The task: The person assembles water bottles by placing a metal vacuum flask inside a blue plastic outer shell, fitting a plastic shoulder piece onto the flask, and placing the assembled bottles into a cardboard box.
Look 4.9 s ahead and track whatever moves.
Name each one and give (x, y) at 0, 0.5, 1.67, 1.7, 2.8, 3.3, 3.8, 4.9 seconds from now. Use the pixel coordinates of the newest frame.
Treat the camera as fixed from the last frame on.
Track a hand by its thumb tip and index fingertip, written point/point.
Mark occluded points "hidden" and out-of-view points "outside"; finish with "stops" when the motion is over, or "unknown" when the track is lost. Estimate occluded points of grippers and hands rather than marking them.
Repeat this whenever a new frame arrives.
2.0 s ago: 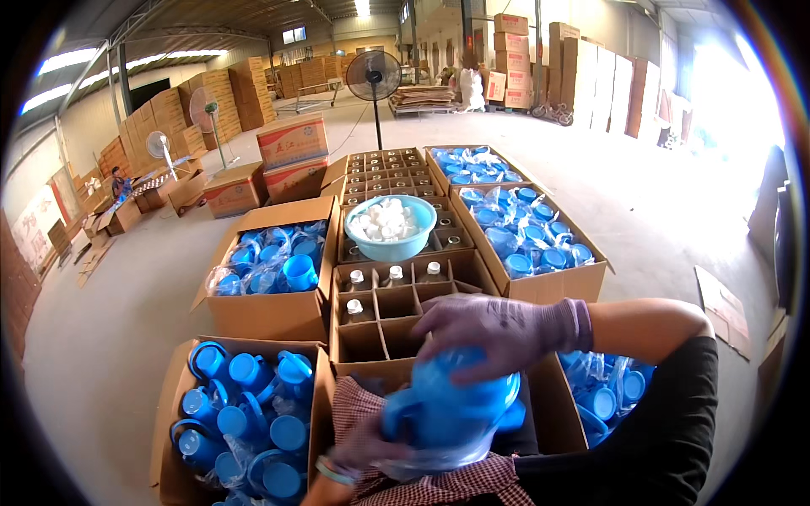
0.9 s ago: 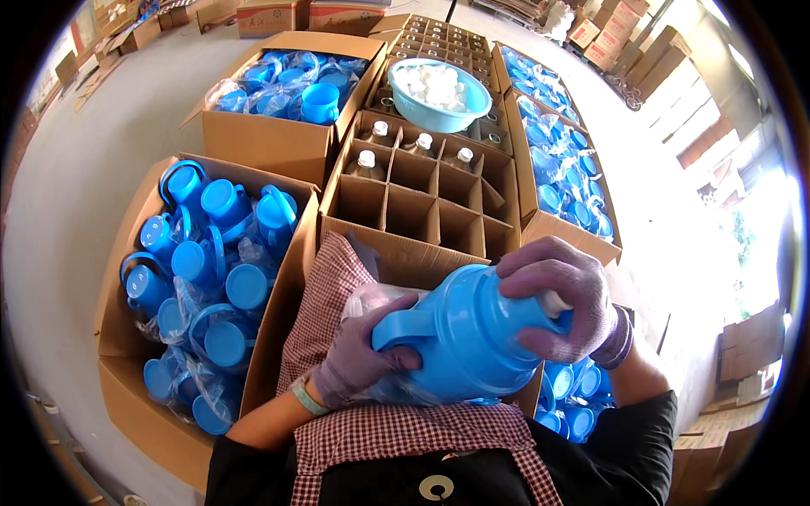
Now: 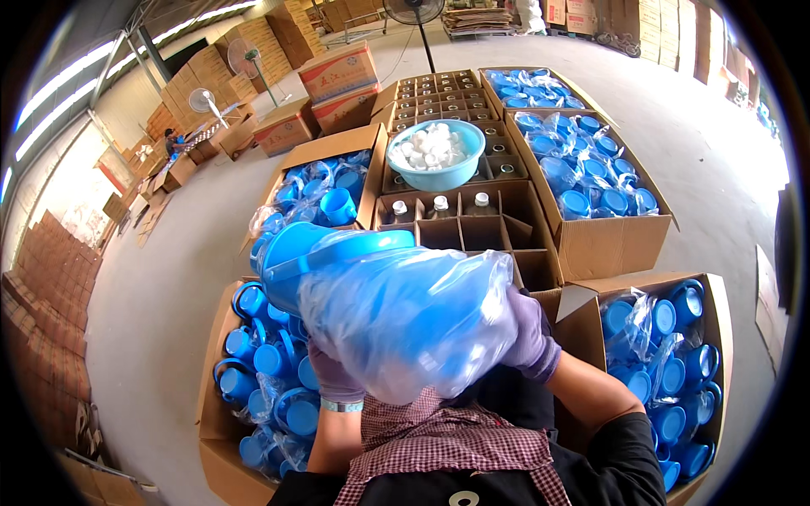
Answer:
blue thermos bottle in plastic wrap: (386, 304) (398, 292) (358, 278) (352, 279) (383, 357) (311, 322) (197, 418) (233, 429)
left hand: (322, 337)/(334, 309) (315, 317)/(337, 292) (309, 314)/(327, 308) (302, 315)/(320, 313) (444, 356)/(421, 309) (421, 408)/(414, 381) (219, 410)/(218, 383) (241, 434)/(228, 435)
right hand: (467, 337)/(476, 291) (488, 332)/(498, 306) (478, 311)/(464, 299) (484, 311)/(469, 301) (514, 405)/(515, 376) (413, 341)/(419, 299) (229, 392)/(189, 390) (380, 353)/(353, 340)

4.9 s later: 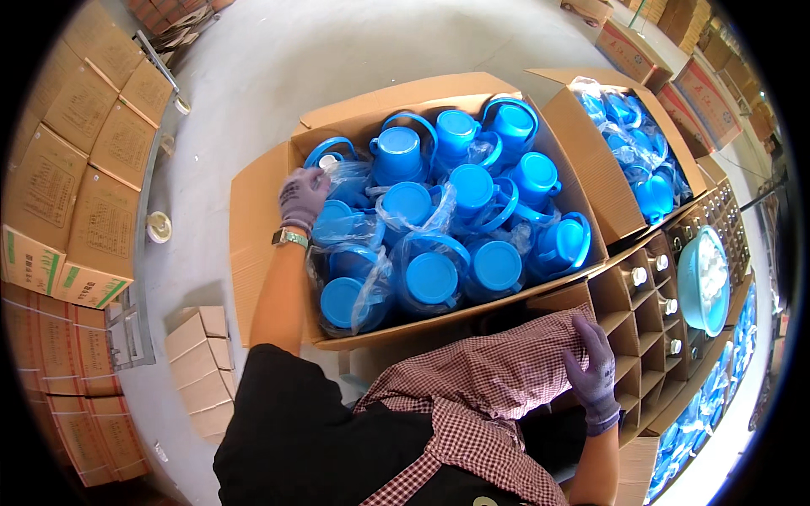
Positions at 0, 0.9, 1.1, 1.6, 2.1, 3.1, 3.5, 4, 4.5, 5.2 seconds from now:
blue plastic outer shell with handle: (344, 235) (349, 232) (350, 234) (347, 236) (712, 448) (577, 487) (599, 465) (595, 448) (570, 437) (576, 435)
blue plastic cup lid: (333, 223) (342, 213) (341, 214) (335, 219) hidden (654, 498) (674, 410) (678, 380) (703, 329) (323, 162)
blue plastic shoulder piece: hidden hidden hidden hidden (754, 317) (593, 462) (637, 435) (635, 415) (648, 406) (648, 410)
left hand: (334, 183)/(318, 164) (350, 235)/(323, 194) (344, 239)/(323, 190) (359, 248)/(349, 243) unknown
right hand: (568, 355)/(576, 322) (559, 364)/(566, 335) (555, 365)/(563, 336) (482, 356)/(488, 322) (527, 396)/(621, 332) (614, 408)/(615, 385) (628, 482)/(654, 463) (632, 430)/(666, 410) (647, 447)/(665, 423) (638, 460)/(662, 442)

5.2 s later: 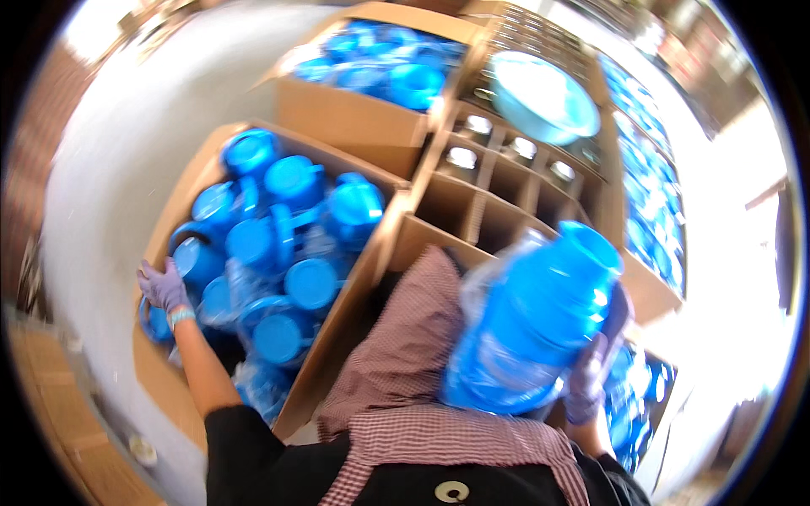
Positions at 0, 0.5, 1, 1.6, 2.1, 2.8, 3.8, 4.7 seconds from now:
blue plastic outer shell with handle: (513, 354) (543, 334) (561, 303) (543, 305) (545, 304) (553, 298) stops
blue plastic cup lid: (157, 319) (182, 299) stops
blue plastic shoulder piece: (566, 278) (564, 255) (574, 237) (557, 237) (559, 237) (561, 236) (495, 175) (483, 139)
silver vacuum flask with white stopper: (558, 178) (558, 178) (558, 178) (558, 178) (558, 178) (558, 178) (559, 183) (711, 184)
left hand: (166, 258)/(142, 262) (526, 244)/(533, 230) (540, 274)/(536, 211) (526, 329)/(549, 257) (537, 261)/(525, 221) (524, 204)/(529, 201) (478, 143)/(493, 147) (523, 112)/(538, 114)
right hand: (594, 337)/(619, 286) (570, 316)/(590, 286) (593, 304)/(588, 264) (574, 278)/(574, 256) (568, 292)/(572, 266) (579, 301)/(586, 250) (554, 188)/(568, 179) (735, 124)/(727, 124)

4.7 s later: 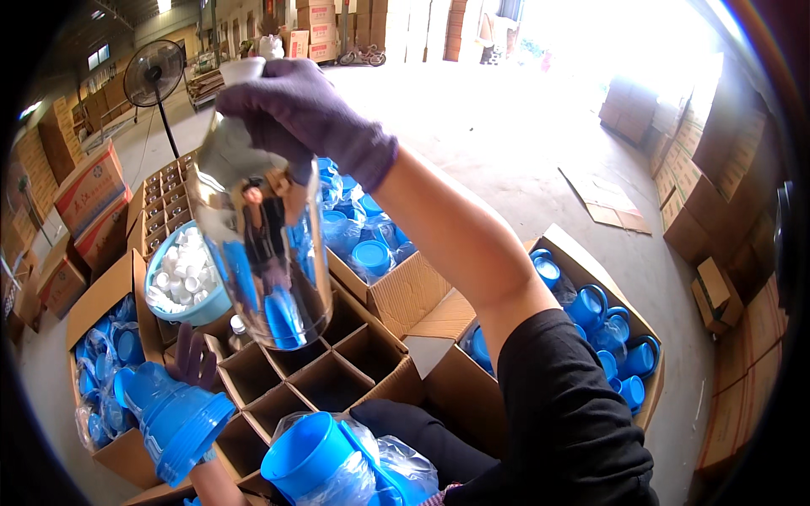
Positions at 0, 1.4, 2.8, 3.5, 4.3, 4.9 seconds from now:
blue plastic outer shell with handle: (332, 471) (332, 471) (332, 471) (332, 471) (331, 495) (331, 496)
blue plastic shoulder piece: (175, 420) (168, 469) (271, 415) (271, 434) stops
silver vacuum flask with white stopper: (262, 228) (251, 434) (294, 456) (294, 456) (242, 408) (246, 408)
left hand: (161, 366)/(175, 337) (163, 412)/(185, 378) (235, 398)/(264, 367) (232, 431)/(268, 389) (231, 435)/(265, 386) (243, 431)/(264, 403)
right hand: (223, 104)/(235, 109) (192, 395)/(216, 396) (235, 390)/(242, 387) (252, 437)/(221, 380) (272, 454)/(224, 388) (291, 437)/(238, 373)

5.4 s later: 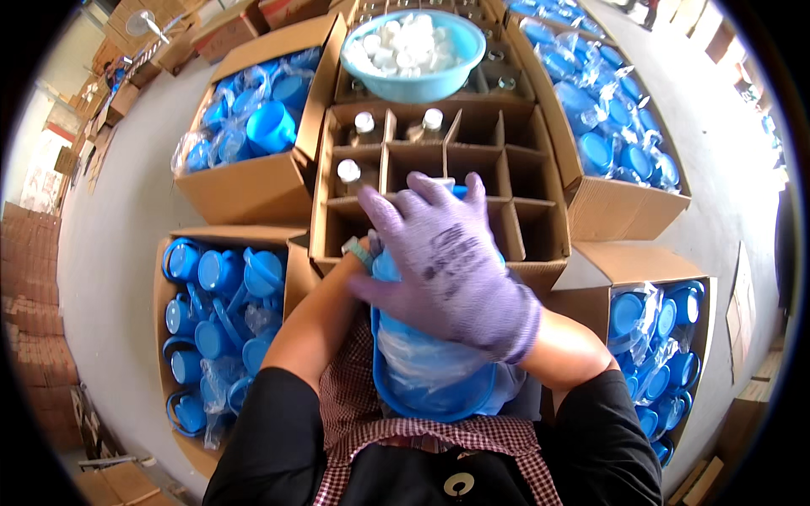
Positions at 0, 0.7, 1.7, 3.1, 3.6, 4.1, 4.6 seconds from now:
blue plastic outer shell with handle: (433, 358) (425, 466) (448, 435) (459, 492) stops
blue plastic shoulder piece: (437, 247) outside outside (437, 244) (460, 333) (513, 404) (445, 333)
silver vacuum flask with white stopper: (442, 315) (450, 472) (446, 446) outside stops
translucent sealing ring: hidden hidden hidden (495, 260) (521, 354) (550, 411) (474, 360)
left hand: (390, 223)/(443, 195) (387, 370)/(478, 351) (429, 358)/(481, 318) (333, 336)/(452, 211) (380, 396)/(451, 312) unknown
right hand: (375, 274)/(367, 180) outside outside (506, 343)/(605, 212) (492, 477)/(510, 419) (496, 450)/(510, 420) (478, 467)/(492, 466)

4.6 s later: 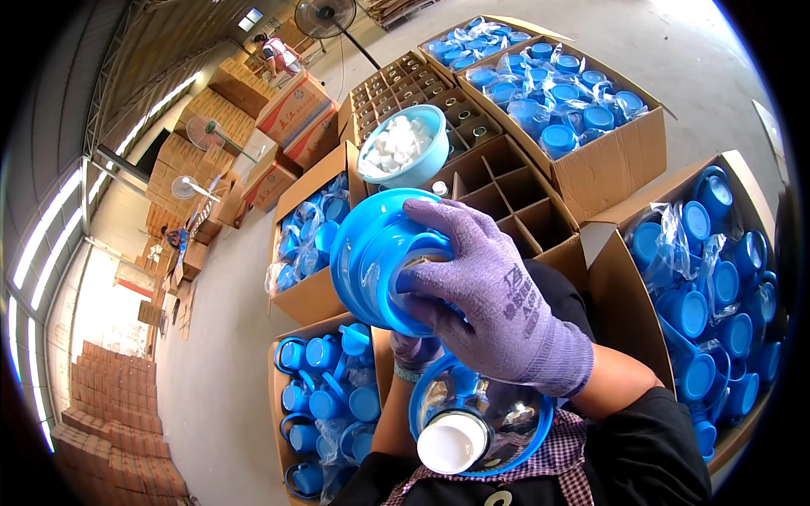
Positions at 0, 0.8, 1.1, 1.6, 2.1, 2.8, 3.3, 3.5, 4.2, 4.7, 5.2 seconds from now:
blue plastic shoulder piece: (395, 262) (401, 264) (400, 266) (399, 265) (397, 263) (395, 256) (417, 232) (375, 274) (283, 359) (290, 351) (297, 348)
translucent sealing ring: (421, 276) (432, 276) (436, 276) (432, 279) (428, 276) (405, 279) (253, 334) (268, 377) (271, 378) stops
left hand: (386, 339)/(409, 288) (394, 336)/(414, 286) (395, 337)/(413, 288) (396, 338)/(412, 288) (399, 338)/(412, 289) (403, 331)/(417, 271) (409, 292)/(440, 250) (377, 325)/(403, 271) (313, 414)/(293, 369) (316, 406)/(304, 357) (319, 409)/(315, 355)
right hand: (417, 313)/(406, 294) (417, 304)/(424, 283) (430, 300)/(429, 287) (428, 309)/(431, 295) (418, 308)/(420, 292) (421, 317)/(425, 305) (265, 342)/(263, 329) (293, 399)/(285, 383) (303, 407)/(286, 392) (299, 407)/(290, 392) (299, 399)/(288, 385)

